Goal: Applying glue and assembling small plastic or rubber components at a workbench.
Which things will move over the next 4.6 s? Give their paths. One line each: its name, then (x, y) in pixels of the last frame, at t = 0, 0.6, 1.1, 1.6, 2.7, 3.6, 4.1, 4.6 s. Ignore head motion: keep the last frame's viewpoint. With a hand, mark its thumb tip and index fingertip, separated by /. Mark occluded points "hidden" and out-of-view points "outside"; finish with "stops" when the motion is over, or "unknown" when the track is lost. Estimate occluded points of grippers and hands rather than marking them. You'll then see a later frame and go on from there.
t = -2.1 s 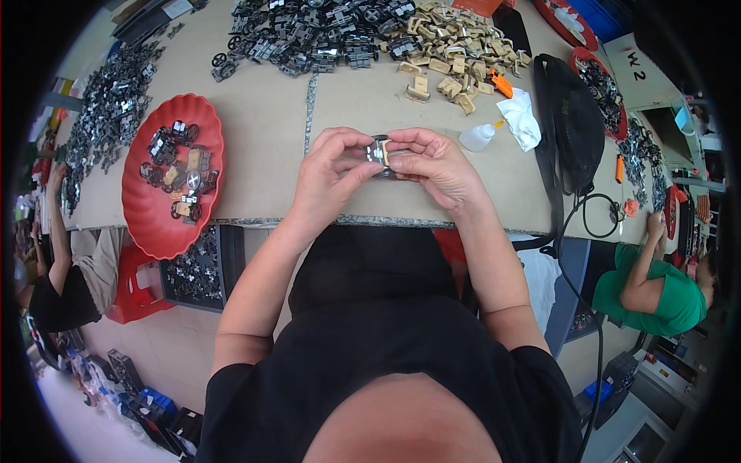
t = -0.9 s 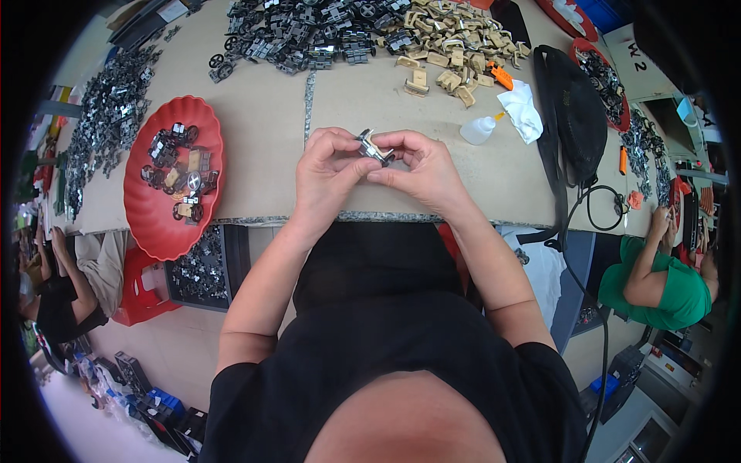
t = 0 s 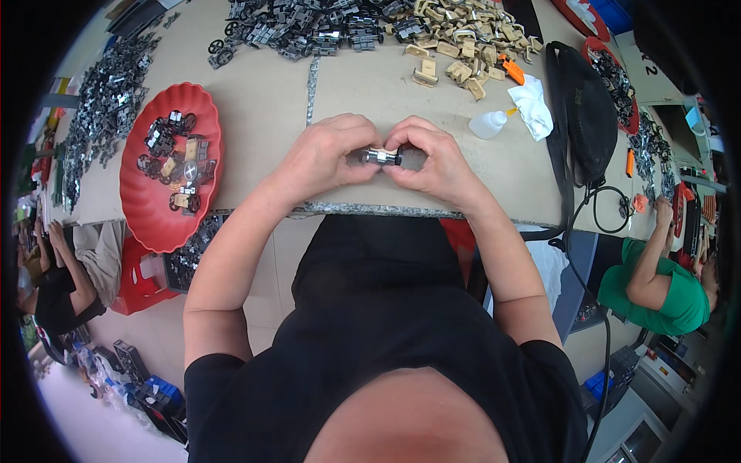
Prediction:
small white glue bottle with yellow nozzle: (489, 124) (489, 124) (489, 124) (489, 124) (489, 124) (488, 122) (482, 119) (463, 120)
wheeled toy chassis with tan seat: (381, 156) (383, 158) (380, 139) (383, 144) (381, 141) hidden hidden hidden
tan plastic seat piece: hidden hidden hidden hidden hidden hidden (361, 104) (380, 131)
right hand: (391, 169)/(393, 149) (394, 171)/(394, 154) (389, 152)/(389, 123) (389, 153)/(387, 125) (386, 148)/(387, 114) (483, 125)/(505, 115) (476, 126)/(479, 108) (476, 120)/(470, 107)

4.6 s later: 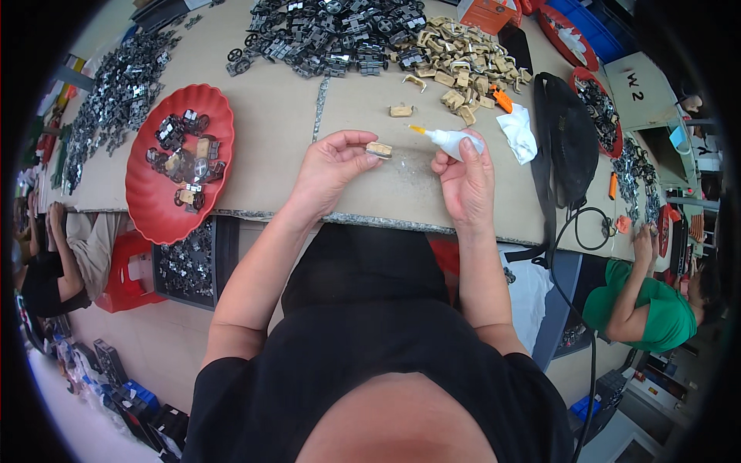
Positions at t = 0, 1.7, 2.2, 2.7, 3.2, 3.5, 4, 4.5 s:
small white glue bottle with yellow nozzle: (454, 142) (435, 160) (459, 150) (480, 146) stops
tan plastic seat piece: (379, 149) (378, 151) (377, 148) (395, 148) (429, 162) (435, 159) (432, 163) (425, 162)
gray toy chassis with black wheels: (336, 63) (336, 63) (336, 63) (336, 63) (336, 63) (331, 65) (322, 92) (342, 108)
gray toy chassis with black wheels: (370, 63) (370, 63) (370, 63) (370, 63) (370, 63) (370, 63) (352, 90) (355, 101)
left hand: (374, 156)/(374, 139) (374, 158)/(374, 143) (374, 155)/(374, 139) (387, 155)/(389, 138) (417, 167)/(427, 151) (336, 76)/(328, 55) (334, 95)/(318, 83) (345, 100)/(342, 86)
right hand: (466, 142)/(461, 131) (424, 161)/(435, 148) (455, 152)/(462, 137) (475, 151)/(491, 137) (444, 170)/(418, 148) (448, 168)/(433, 147) (443, 172)/(431, 152) (435, 170)/(424, 151)

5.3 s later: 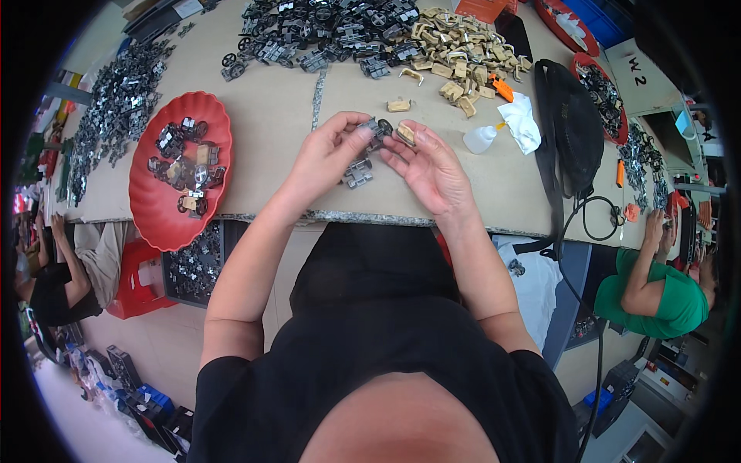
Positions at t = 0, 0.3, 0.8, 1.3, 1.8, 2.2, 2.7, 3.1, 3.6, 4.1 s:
tan plastic seat piece: (405, 133) (391, 119) (398, 118) (427, 163) (421, 160) (415, 159) (415, 159) (412, 162) (409, 163) (401, 160)
gray toy chassis with black wheels: (373, 133) (374, 123) (385, 121) (411, 171) (413, 162) (408, 161) (409, 162) (406, 165) (404, 165) (399, 162)
left hand: (370, 135)/(371, 124) (360, 115)/(371, 101) (378, 123)/(386, 96) (402, 182)/(406, 155) (401, 173)/(405, 145) (405, 175)/(408, 146) (407, 174)/(407, 147) (402, 176)/(403, 149) (402, 181)/(404, 155) (396, 173)/(395, 153)
right hand: (418, 134)/(405, 125) (402, 125)/(394, 110) (409, 123)/(401, 101) (430, 179)/(432, 145) (429, 175)/(423, 144) (428, 171)/(419, 144) (426, 162)/(421, 145) (421, 169)/(415, 149) (422, 168)/(413, 149) (398, 184)/(402, 160)

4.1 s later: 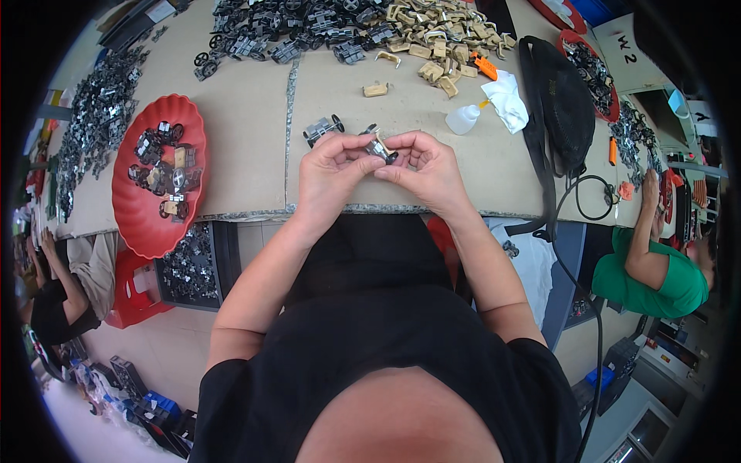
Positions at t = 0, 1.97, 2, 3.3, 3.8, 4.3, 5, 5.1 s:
tan plastic seat piece: (381, 146) (389, 150) (389, 150) (388, 148) (387, 150) (377, 156) (358, 155) (359, 156)
gray toy chassis with black wheels: (377, 148) (380, 152) (380, 152) (379, 150) (378, 151) (370, 159) (357, 160) (357, 161)
left hand: (376, 160)/(374, 139) (368, 166)/(371, 134) (368, 166)/(371, 134) (375, 162)/(372, 133) (373, 164)/(373, 133) (366, 173)/(363, 148) (361, 173)/(346, 158) (362, 175)/(348, 160)
right hand: (380, 171)/(382, 146) (401, 165)/(395, 134) (401, 165)/(395, 133) (404, 153)/(393, 129) (401, 156)/(394, 132) (392, 165)/(388, 136) (368, 189)/(358, 156) (367, 188)/(360, 156)

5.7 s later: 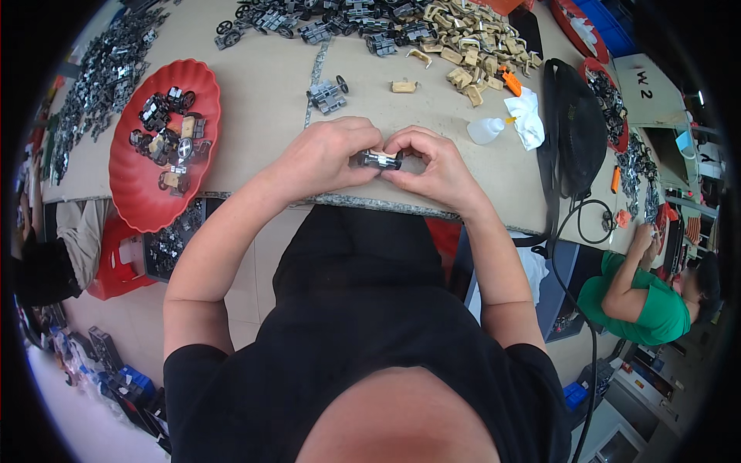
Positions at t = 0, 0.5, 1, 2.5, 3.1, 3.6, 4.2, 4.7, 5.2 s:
small white glue bottle with yellow nozzle: (486, 130) (486, 130) (486, 130) (486, 130) (486, 130) (486, 130) (481, 129) (477, 132) (458, 142)
tan plastic seat piece: (403, 86) (403, 86) (403, 86) (403, 86) (403, 86) (403, 86) (381, 117) (390, 128) (391, 130)
gray toy chassis with black wheels: (380, 160) (384, 163) (383, 151) (384, 142) (271, 112) hidden hidden hidden hidden
left hand: (366, 166)/(372, 148) (374, 171)/(376, 156) (360, 159)/(366, 149) (385, 150)/(379, 126) (275, 127)/(258, 105) (383, 93)/(395, 71) (371, 115)/(376, 104) (378, 131)/(382, 115) (380, 133)/(385, 117)
right hand: (389, 176)/(389, 153) (391, 177)/(392, 157) (397, 154)/(394, 122) (389, 157)/(387, 128) (406, 153)/(413, 125) (491, 138)/(512, 128) (480, 135)/(479, 113) (495, 131)/(483, 122) (459, 141)/(464, 129)

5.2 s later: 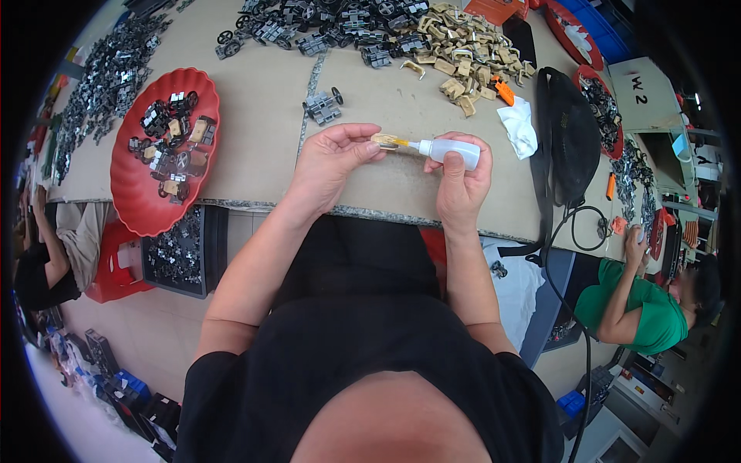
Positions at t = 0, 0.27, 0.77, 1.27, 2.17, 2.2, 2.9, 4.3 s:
small white glue bottle with yellow nozzle: (449, 152) (446, 152) (444, 154) (442, 159) (474, 132) (473, 133) (476, 144) (476, 144)
tan plastic seat piece: (384, 141) (385, 142) (385, 143) (386, 142) (387, 143) (388, 143) (422, 159) (385, 110)
gray toy chassis with black wheels: (322, 108) (322, 108) (322, 108) (322, 108) (322, 108) (322, 108) (322, 108) (352, 131)
left hand: (374, 144)/(378, 128) (374, 145)/(379, 130) (375, 146)/(379, 131) (375, 145)/(377, 131) (374, 146)/(379, 132) (375, 146)/(380, 132) (406, 162)/(416, 146) (337, 133)/(336, 116)
right hand: (450, 151)/(455, 139) (445, 153)/(451, 139) (438, 155)/(449, 141) (428, 161)/(446, 147) (467, 136)/(483, 121) (466, 136)/(482, 122) (450, 163)/(422, 142) (402, 106)/(384, 110)

